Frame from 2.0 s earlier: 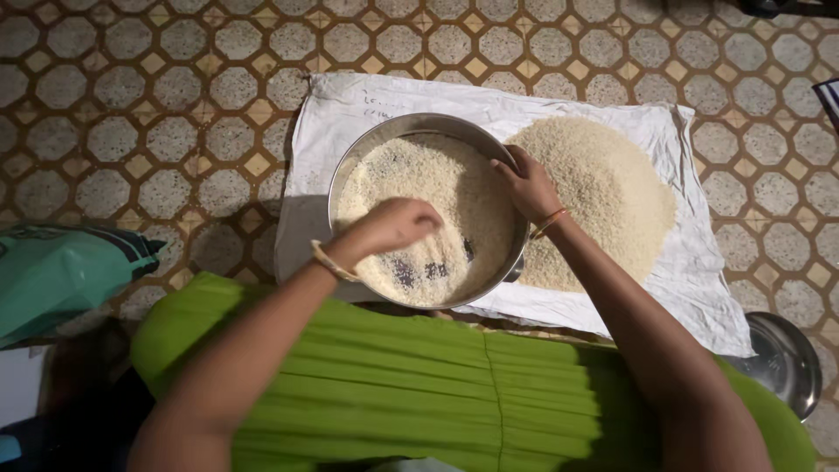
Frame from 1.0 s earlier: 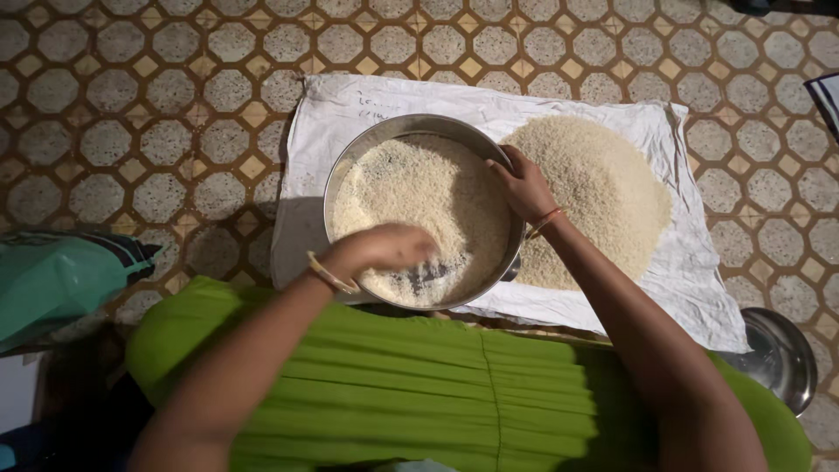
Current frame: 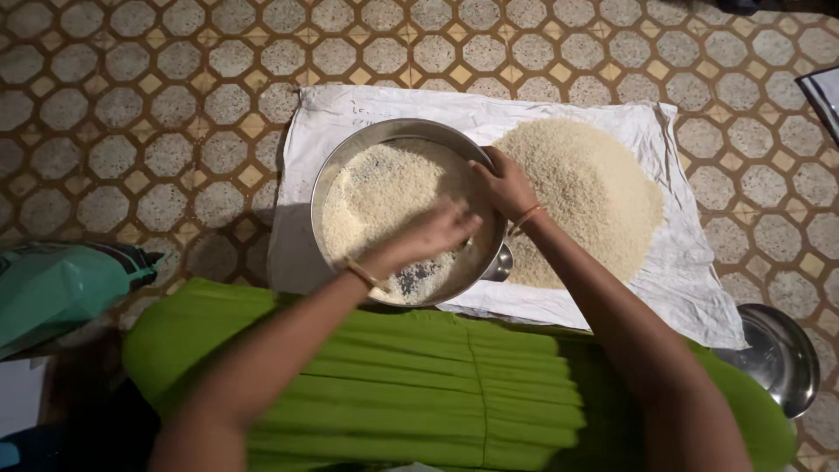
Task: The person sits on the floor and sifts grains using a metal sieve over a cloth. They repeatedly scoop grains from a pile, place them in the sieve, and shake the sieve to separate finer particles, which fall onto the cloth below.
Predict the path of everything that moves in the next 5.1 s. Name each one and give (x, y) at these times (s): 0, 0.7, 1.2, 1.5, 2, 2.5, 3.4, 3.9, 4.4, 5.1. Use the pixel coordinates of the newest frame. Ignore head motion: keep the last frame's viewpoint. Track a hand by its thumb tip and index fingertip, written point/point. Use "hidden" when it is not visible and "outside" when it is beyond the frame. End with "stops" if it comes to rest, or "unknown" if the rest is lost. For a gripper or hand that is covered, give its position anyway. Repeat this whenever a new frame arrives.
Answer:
left hand: (481, 222)/(470, 215) (379, 252)/(353, 261) (380, 264)/(350, 271) (400, 212)/(396, 202) (452, 288)/(434, 233) (435, 291)/(428, 245) (410, 250)/(411, 244) (346, 173)/(366, 171) (333, 146)/(326, 146) (451, 228)/(454, 179)
right hand: (473, 164)/(475, 153) (468, 163)/(476, 150) (470, 162)/(476, 148) (472, 163)/(479, 149) (472, 162)/(481, 148) (473, 163)/(482, 150) (474, 162)/(478, 150) (485, 207)/(484, 203) (493, 171)/(503, 146) (486, 162)/(484, 146)

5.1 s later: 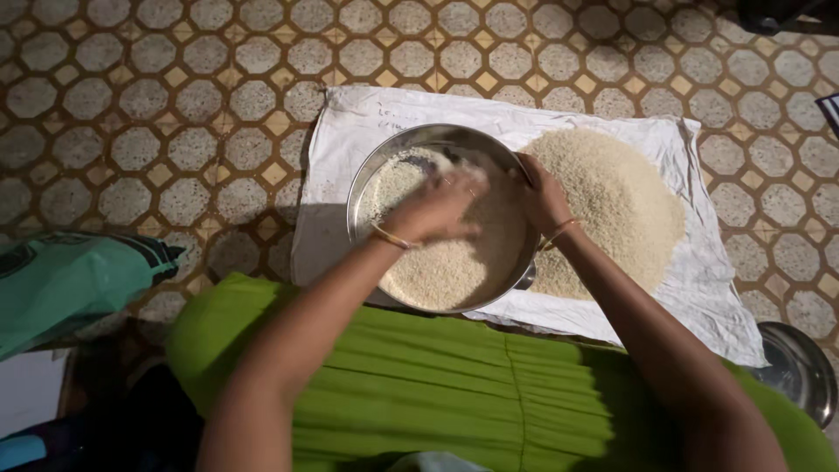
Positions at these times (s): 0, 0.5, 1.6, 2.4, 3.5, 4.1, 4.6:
left hand: (477, 235)/(481, 186) (411, 202)/(416, 197) (429, 195)/(433, 203) (436, 205)/(417, 218) (433, 215)/(428, 223) (449, 222)/(438, 228) (451, 205)/(456, 204)

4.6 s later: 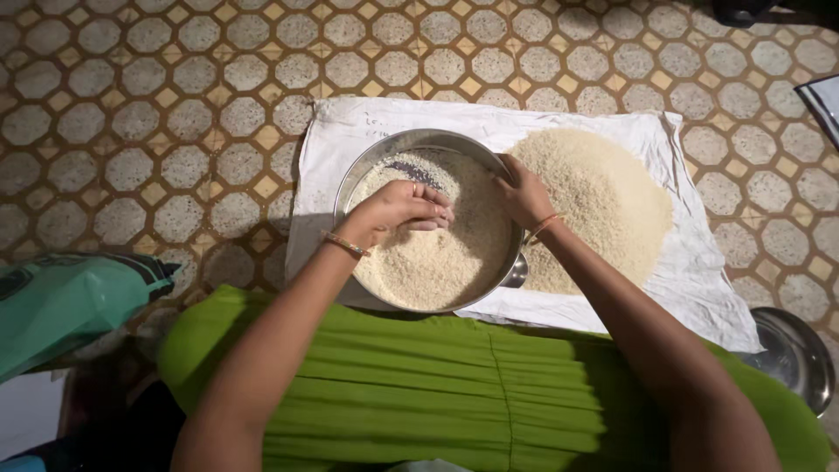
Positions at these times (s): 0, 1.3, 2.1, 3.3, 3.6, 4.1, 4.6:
left hand: (440, 207)/(445, 205) (340, 161)/(322, 137) (431, 248)/(436, 253) (492, 227)/(485, 198) (437, 258)/(447, 252) (415, 203)/(423, 205) (441, 241)/(438, 242)
right hand: (494, 177)/(500, 155) (503, 171)/(499, 174) (505, 180)/(499, 179) (509, 172)/(509, 171) (508, 174)/(509, 171) (509, 175)/(502, 174) (510, 177)/(505, 177)

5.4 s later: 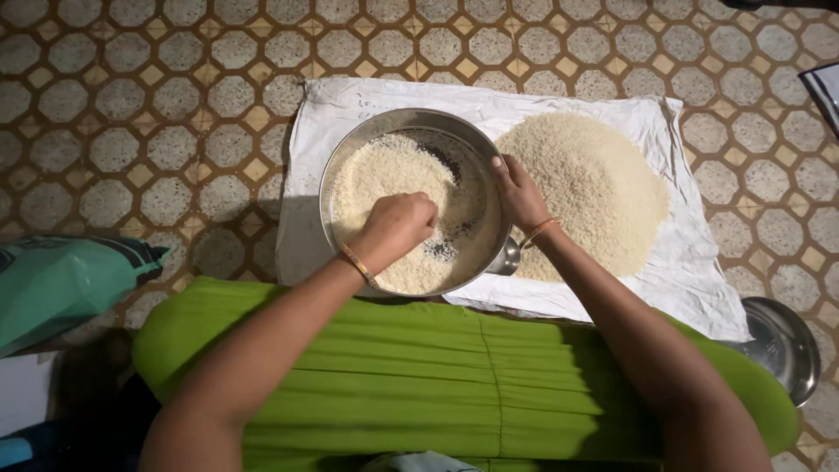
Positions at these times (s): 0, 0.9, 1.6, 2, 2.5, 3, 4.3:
left hand: (427, 229)/(424, 228) (445, 240)/(439, 243) (405, 215)/(399, 218) (391, 259)/(379, 258) (437, 253)/(426, 251) (383, 251)/(363, 253) (410, 202)/(398, 199)

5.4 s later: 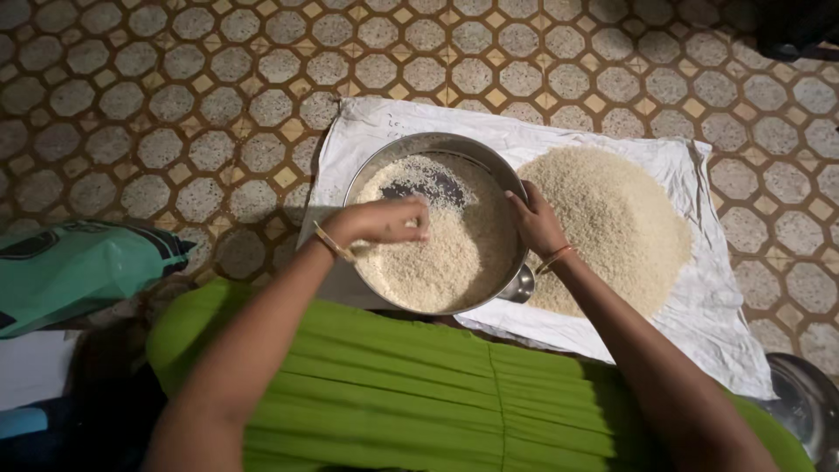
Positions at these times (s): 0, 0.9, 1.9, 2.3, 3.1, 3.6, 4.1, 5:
left hand: (424, 237)/(404, 236) (451, 208)/(439, 207) (456, 240)/(449, 231) (412, 182)/(411, 180) (417, 225)/(392, 190) (434, 217)/(402, 174) (397, 163)/(395, 158) (390, 174)/(398, 175)

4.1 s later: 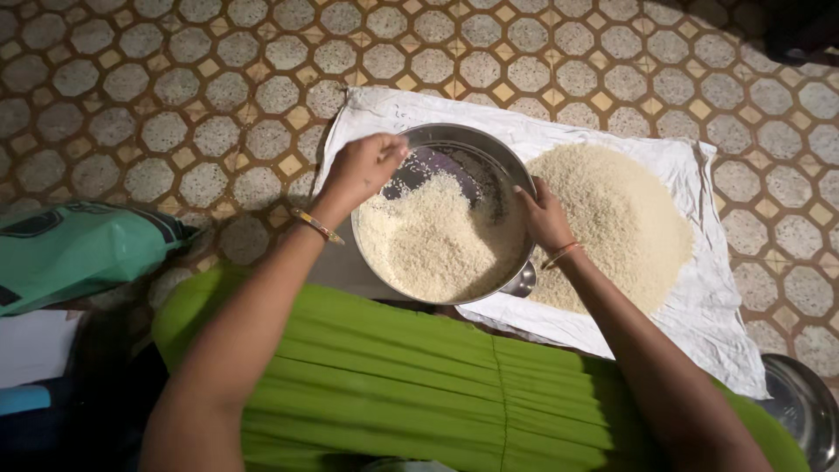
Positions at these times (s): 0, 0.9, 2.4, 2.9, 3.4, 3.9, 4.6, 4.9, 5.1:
round metal sieve: (444, 214) (447, 214) (446, 203) (484, 188) (434, 185) (411, 171) (449, 147) (492, 196) (423, 165)
left hand: (403, 155)/(401, 150) (396, 166)/(403, 167) (376, 165)/(364, 161) (407, 147)/(400, 154) (359, 122)/(362, 132) (337, 105)/(353, 125) (352, 116)/(362, 133) (373, 127)/(386, 144) (359, 108)/(368, 125)
right hand: (519, 193)/(523, 184) (520, 191)/(524, 182) (533, 188)/(526, 187) (590, 158)/(554, 158) (572, 179)/(522, 183) (558, 185)/(501, 186) (511, 199)/(514, 181) (576, 165)/(543, 173) (558, 175)/(514, 174)

